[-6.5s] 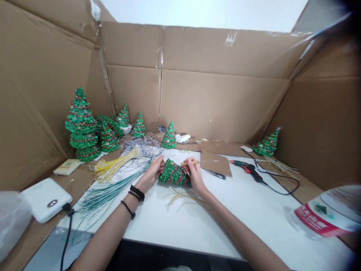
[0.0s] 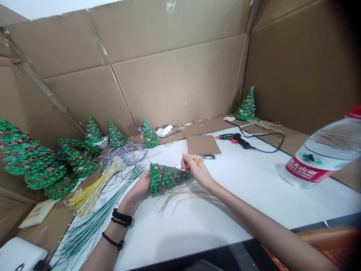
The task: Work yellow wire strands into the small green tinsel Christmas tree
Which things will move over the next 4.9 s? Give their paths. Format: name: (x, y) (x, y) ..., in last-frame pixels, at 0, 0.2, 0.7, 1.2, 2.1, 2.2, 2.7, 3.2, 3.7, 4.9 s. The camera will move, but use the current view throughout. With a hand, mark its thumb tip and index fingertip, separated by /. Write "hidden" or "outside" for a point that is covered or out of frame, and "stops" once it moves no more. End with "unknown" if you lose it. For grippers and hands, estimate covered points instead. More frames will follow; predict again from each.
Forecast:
small green tinsel Christmas tree: (167, 178) (165, 179) (164, 180) (161, 180) (150, 185) (149, 185) (152, 184) (152, 184) (152, 184) (143, 192)
wooden-handled hook tool: (197, 162) (198, 164) (198, 164) (198, 166) (196, 164) (195, 163) (176, 148) (177, 152) (181, 157) (198, 163)
left hand: (164, 174)/(166, 171) (165, 176)/(167, 171) (165, 177)/(166, 169) (165, 178)/(167, 172) (152, 174)/(160, 177) (152, 175)/(160, 178) (152, 174)/(158, 178) (153, 174)/(155, 180) (153, 174)/(157, 179) (153, 172)/(151, 180)
right hand: (182, 152)/(184, 170) (182, 155)/(184, 173) (183, 154)/(184, 173) (179, 159)/(177, 179) (174, 163)/(184, 180) (173, 163)/(184, 179) (164, 159)/(176, 166) (164, 160)/(175, 170) (166, 162)/(177, 175) (180, 156)/(184, 171)

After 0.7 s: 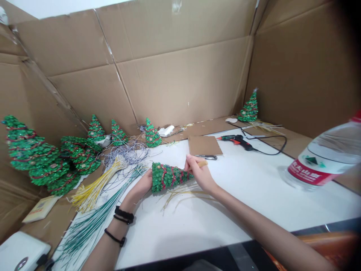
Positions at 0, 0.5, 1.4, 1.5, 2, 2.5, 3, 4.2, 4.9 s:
small green tinsel Christmas tree: (169, 178) (167, 178) (156, 182) (156, 182) (157, 182) (157, 182) (157, 181) (149, 189) (159, 182)
wooden-handled hook tool: (201, 164) (201, 166) (198, 164) (198, 163) (179, 147) (180, 151) (184, 156) (201, 163) (176, 173)
left hand: (167, 176)/(168, 169) (167, 177)/(169, 171) (155, 173)/(162, 176) (155, 173)/(162, 177) (155, 173)/(160, 177) (155, 173)/(157, 178) (155, 173)/(159, 178) (155, 171)/(153, 179) (143, 171)/(143, 177)
right hand: (187, 154)/(186, 172) (182, 158)/(179, 178) (177, 163)/(186, 179) (176, 162)/(186, 179) (167, 158)/(178, 165) (167, 160)/(177, 169) (168, 161)/(179, 174) (183, 155)/(187, 171) (163, 182)/(171, 169)

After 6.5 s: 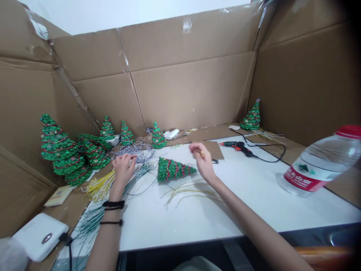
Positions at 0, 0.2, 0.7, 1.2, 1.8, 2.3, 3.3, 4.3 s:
wooden-handled hook tool: (201, 154) (176, 184) (173, 184) (185, 168) (190, 162) (188, 160) (204, 149) (190, 158)
yellow wire strand: hidden (170, 198) (168, 195) (170, 174) (173, 173) (177, 171) (160, 180) (177, 171)
left hand: (135, 159)/(137, 158) (147, 161)/(151, 159) (151, 168)/(159, 171) (174, 175)/(175, 178) (175, 176)/(175, 183) (176, 175)/(176, 184) (151, 165)/(155, 174) (178, 172)/(181, 183)
right hand: (196, 152)/(190, 150) (178, 183)/(173, 184) (173, 188)/(169, 187) (171, 173)/(173, 174) (175, 165)/(173, 169) (177, 164)/(177, 169) (193, 148)/(190, 152) (178, 159)/(172, 161)

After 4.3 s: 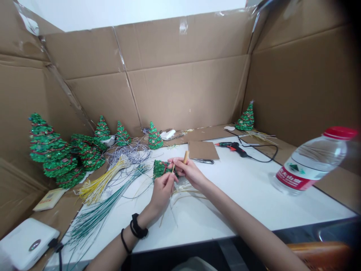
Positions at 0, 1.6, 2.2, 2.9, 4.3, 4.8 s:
wooden-handled hook tool: (186, 158) hidden (178, 177) (176, 179) (188, 175) (187, 174)
yellow wire strand: (173, 172) (170, 154) (165, 166) (168, 170) hidden hidden
left hand: (174, 173)/(177, 184) (151, 163)/(154, 165) (161, 167)/(163, 169) (162, 169)/(163, 178) (156, 168)/(157, 175) (158, 167)/(160, 170)

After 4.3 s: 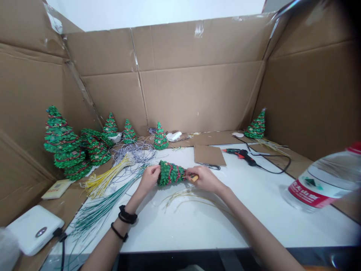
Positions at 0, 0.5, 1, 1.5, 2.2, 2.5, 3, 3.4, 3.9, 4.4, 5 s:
wooden-handled hook tool: (194, 178) (192, 177) (191, 179) (188, 181) (188, 177) (191, 176) (191, 174) (191, 178) (193, 176) (215, 163) (202, 169)
left hand: (162, 168)/(162, 176) (164, 168)/(166, 170) (165, 170)/(170, 169) (166, 170)/(170, 168) (172, 167)/(176, 168) (172, 169)/(176, 170) (178, 175)/(182, 172) (179, 177)/(183, 175) (176, 167)/(179, 169) (162, 175)/(163, 179) (150, 177)/(148, 181)
right hand: (192, 178)/(188, 181) (188, 175)/(186, 179) (187, 175)/(185, 179) (185, 175)/(184, 179) (188, 169)/(186, 173) (190, 168)/(187, 172) (192, 171)/(189, 173) (196, 177)/(187, 172) (199, 178)/(186, 169) (205, 152)/(201, 152) (193, 166)/(199, 177)

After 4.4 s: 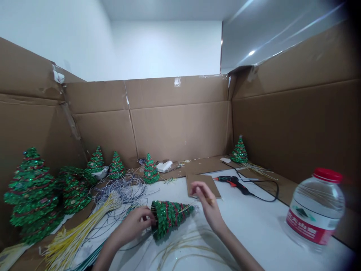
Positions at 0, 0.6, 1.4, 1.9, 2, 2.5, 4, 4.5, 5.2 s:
wooden-handled hook tool: (209, 199) (197, 207) (191, 215) (190, 221) (191, 221) (191, 217) hidden (234, 181) (204, 197)
yellow wire strand: hidden (134, 233) (147, 230) (152, 226) (151, 226) hidden hidden hidden hidden
black and orange glue gun: (234, 181) (234, 181) (234, 181) (234, 181) (234, 181) (234, 181) (228, 180) (230, 172) (192, 189)
left hand: (152, 220)/(154, 227) (138, 226)/(136, 231) (142, 238)/(142, 241) (146, 234)/(145, 235) (146, 235)/(146, 235) (155, 220)/(155, 229) (160, 220)/(166, 221) stops
right hand: (197, 187)/(192, 187) (187, 204)/(195, 218) (185, 211)/(186, 216) (186, 213)/(187, 221) (186, 213)/(187, 220) (184, 209)/(185, 213) (228, 182)/(232, 178) (229, 178)/(235, 177) (198, 196)/(196, 187)

